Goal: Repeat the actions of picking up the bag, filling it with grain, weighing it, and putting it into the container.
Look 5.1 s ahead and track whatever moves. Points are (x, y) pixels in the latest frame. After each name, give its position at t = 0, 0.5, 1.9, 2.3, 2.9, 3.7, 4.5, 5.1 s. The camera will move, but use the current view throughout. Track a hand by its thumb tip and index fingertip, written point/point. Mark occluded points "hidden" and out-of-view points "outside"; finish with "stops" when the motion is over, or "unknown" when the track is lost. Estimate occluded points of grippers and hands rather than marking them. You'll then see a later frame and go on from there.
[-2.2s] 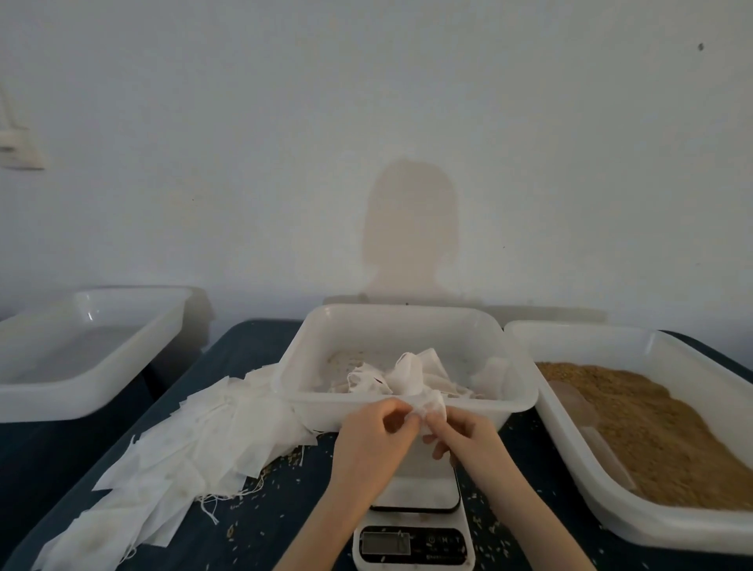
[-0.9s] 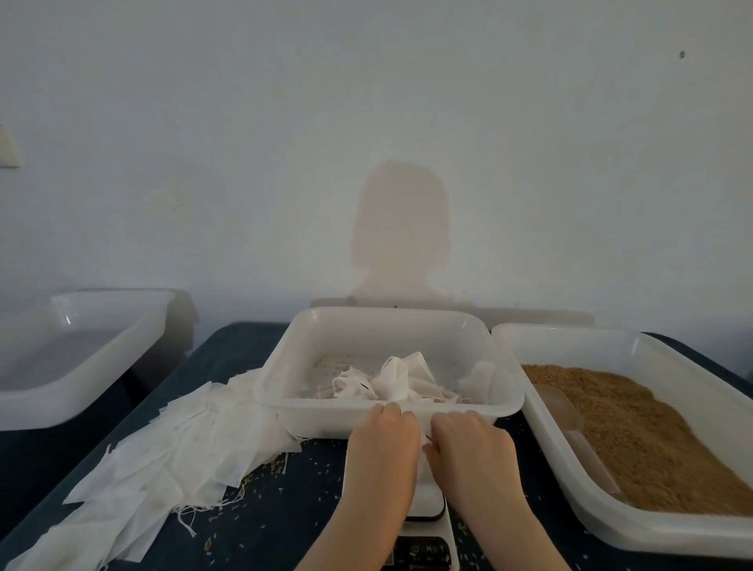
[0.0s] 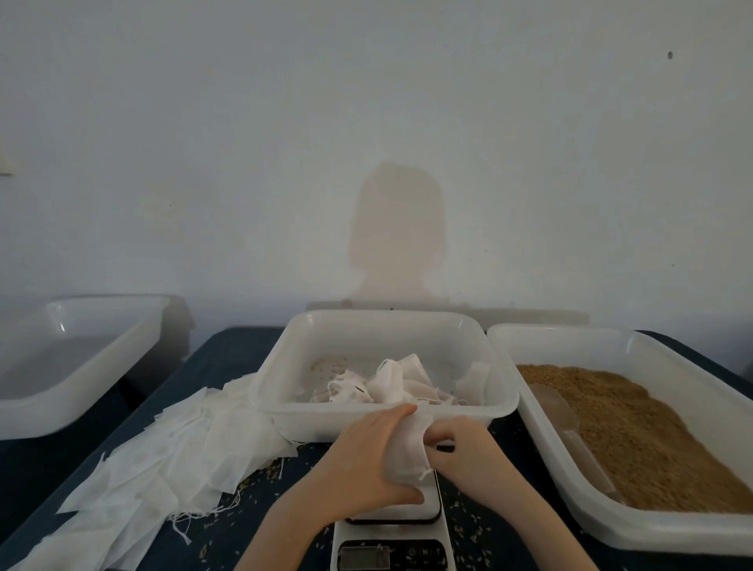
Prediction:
white drawstring bag: (408, 452) (413, 444) (418, 439) (419, 443) (423, 443) (420, 444) (374, 428) (369, 442)
clear plastic scoop: (566, 429) (566, 429) (579, 424) (567, 407) (560, 374) (570, 353) (520, 332) (453, 429)
left hand: (430, 499)/(423, 400) (432, 453)/(427, 441) (426, 449)/(424, 439) (430, 445)/(426, 431) (433, 445)/(430, 438) (430, 451)/(424, 443) (389, 438)/(385, 435) (384, 455)/(381, 432)
right hand: (415, 448)/(406, 456) (443, 426)/(444, 437) (635, 448)/(618, 448) (582, 421)/(600, 430) (571, 382)/(580, 404) (586, 368)/(583, 372) (563, 354)/(554, 346) (515, 421)/(491, 415)

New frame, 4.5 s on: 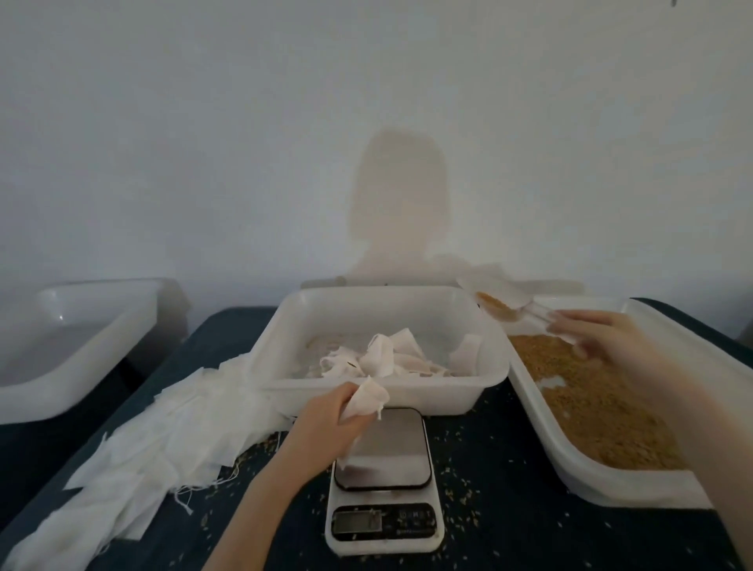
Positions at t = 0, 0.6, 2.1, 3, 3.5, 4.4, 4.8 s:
white drawstring bag: (364, 401) (360, 415) (369, 406) (393, 415) (386, 410) (389, 411) (389, 404)
clear plastic scoop: (508, 303) (438, 400) (453, 354) (554, 370) (533, 320) (445, 386) (420, 373)
left hand: (378, 410)/(375, 408) (374, 427)/(371, 405) (391, 417)/(375, 403) (404, 419)/(398, 397) (401, 417)/(393, 400) (404, 421)/(389, 403) (411, 416)/(388, 416)
right hand: (551, 323)/(544, 316) (502, 390)/(478, 386) (520, 344)/(503, 336) (564, 359)/(581, 374) (575, 334)/(570, 322) (489, 355)/(467, 342) (449, 312)/(431, 325)

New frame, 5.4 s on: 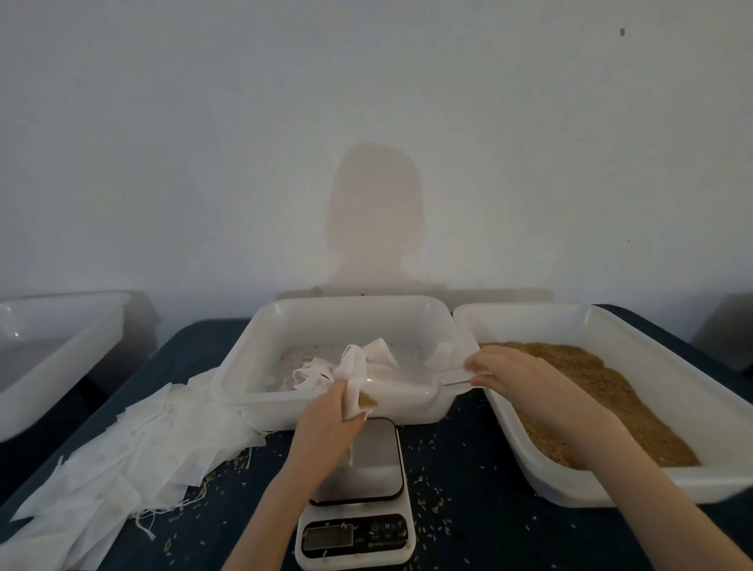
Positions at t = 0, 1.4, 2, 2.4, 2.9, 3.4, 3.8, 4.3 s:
white drawstring bag: (354, 399) (344, 446) (340, 454) (340, 454) (308, 445) (332, 434) (363, 415) (387, 424)
clear plastic scoop: (409, 384) (529, 403) (529, 403) (529, 403) (529, 403) (529, 403) (529, 403) (526, 395)
left hand: (367, 403)/(354, 403) (352, 443)/(341, 407) (276, 435)/(290, 429) (284, 443)/(299, 443) (293, 452)/(304, 450) (362, 483)/(301, 394) (371, 434)/(370, 408) (397, 443)/(392, 420)
right hand: (468, 376)/(461, 367) (423, 393)/(427, 408) (424, 444)/(427, 466) (423, 446)/(423, 464) (281, 436)/(311, 446) (333, 402)/(340, 423) (390, 377)/(399, 402) (529, 404)/(561, 421)

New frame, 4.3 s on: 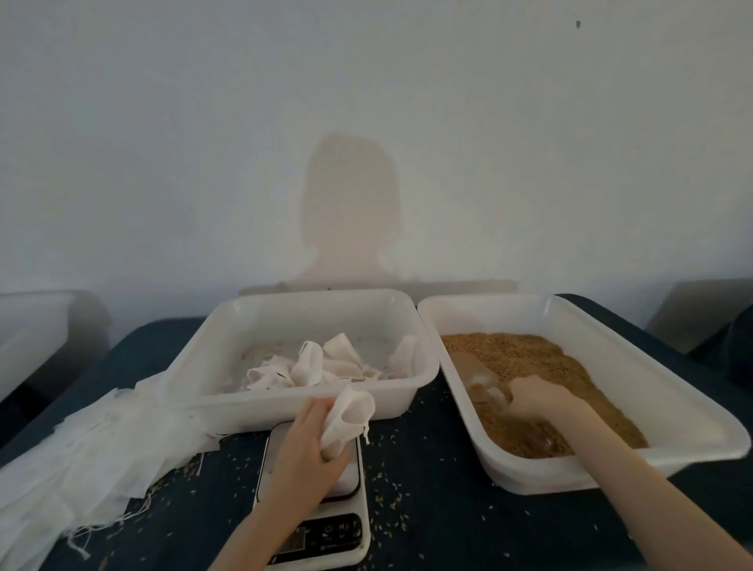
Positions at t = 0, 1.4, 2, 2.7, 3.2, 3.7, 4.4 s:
white drawstring bag: (346, 421) (326, 424) (321, 420) (322, 424) (330, 419) (324, 410) (325, 427)
clear plastic scoop: (485, 385) (510, 341) (402, 384) (398, 392) (383, 392) (353, 370) (460, 342)
left hand: (353, 440)/(347, 417) (333, 447)/(333, 421) (329, 447)/(328, 423) (324, 439)/(318, 415) (338, 429)/(328, 412) (342, 414)/(315, 411) (322, 418)/(322, 403)
right hand: (488, 394)/(518, 410) (546, 361)/(546, 353) (463, 375)/(439, 359) (465, 376)/(435, 363) (444, 367)/(410, 358) (428, 313)/(376, 311) (510, 362)/(499, 351)

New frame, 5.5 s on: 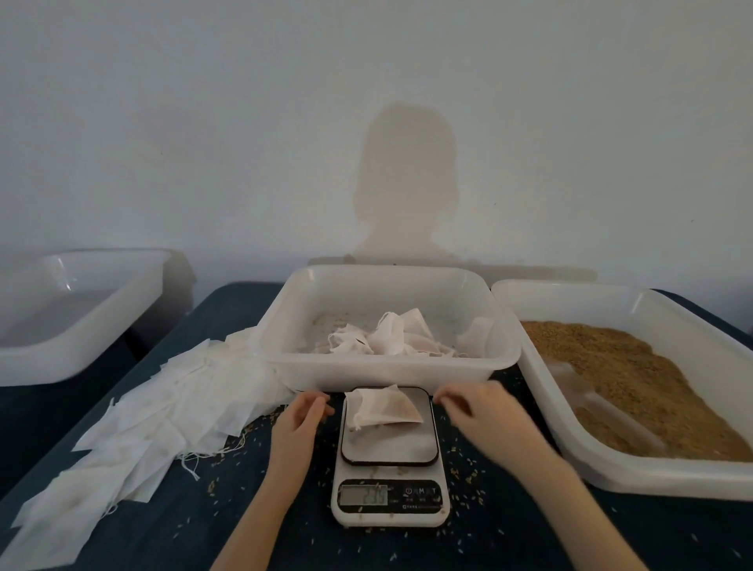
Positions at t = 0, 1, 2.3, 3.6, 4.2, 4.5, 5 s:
white drawstring bag: (382, 407) (382, 407) (391, 337) hidden hidden hidden hidden
white drawstring bag: hidden hidden hidden (264, 373) (359, 385) (376, 379) (388, 371)
left hand: (321, 400)/(332, 401) (336, 407)/(340, 396) (396, 335)/(395, 337) (243, 372)/(243, 375) (339, 379)/(344, 366) (345, 374)/(343, 342) (398, 367)/(399, 360)
right hand: (437, 399)/(427, 398) (439, 424)/(434, 430) (439, 425)/(436, 430) (455, 405)/(444, 410) (397, 368)/(388, 367) (416, 368)/(416, 359) (377, 380)/(372, 381)

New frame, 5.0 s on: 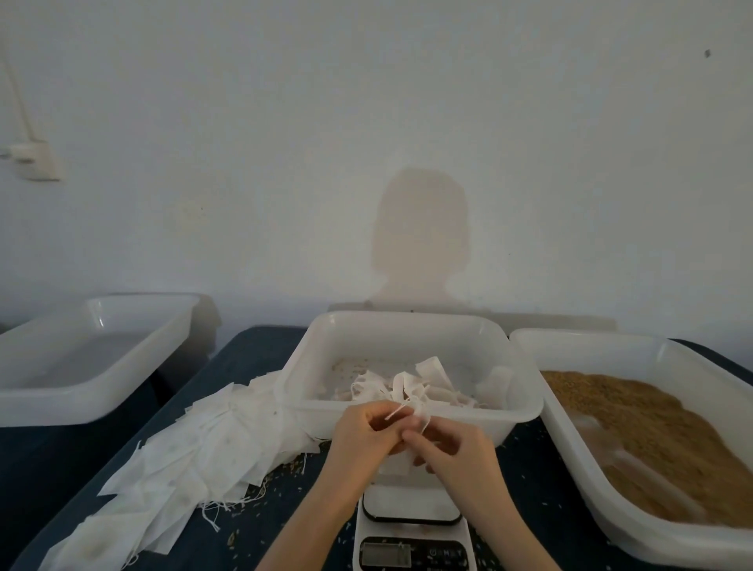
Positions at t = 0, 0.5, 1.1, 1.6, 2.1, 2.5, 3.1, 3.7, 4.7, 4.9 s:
white drawstring bag: (412, 421) (418, 430) (437, 457) (462, 446) (471, 456) (485, 457) (483, 459) (436, 432) (419, 437) (420, 433)
clear plastic scoop: (615, 454) (615, 454) (615, 454) (604, 441) (640, 440) (645, 470) (638, 429) (538, 413) (464, 419) (459, 399)
left hand: (422, 418)/(422, 411) (411, 407)/(408, 388) (460, 491)/(457, 424) (475, 464)/(472, 442) (482, 480)/(483, 448) (495, 484)/(495, 462) (496, 486)/(495, 463) (459, 455)/(444, 427) (448, 455)/(426, 417) (449, 452)/(425, 435)
right hand: (401, 431)/(397, 432) (432, 442)/(421, 450) (440, 455)/(451, 469) (621, 448)/(635, 455) (692, 450)/(705, 452) (696, 485)/(695, 487) (680, 462)/(677, 460) (605, 438)/(592, 427) (504, 379)/(477, 372) (496, 375)/(476, 386)

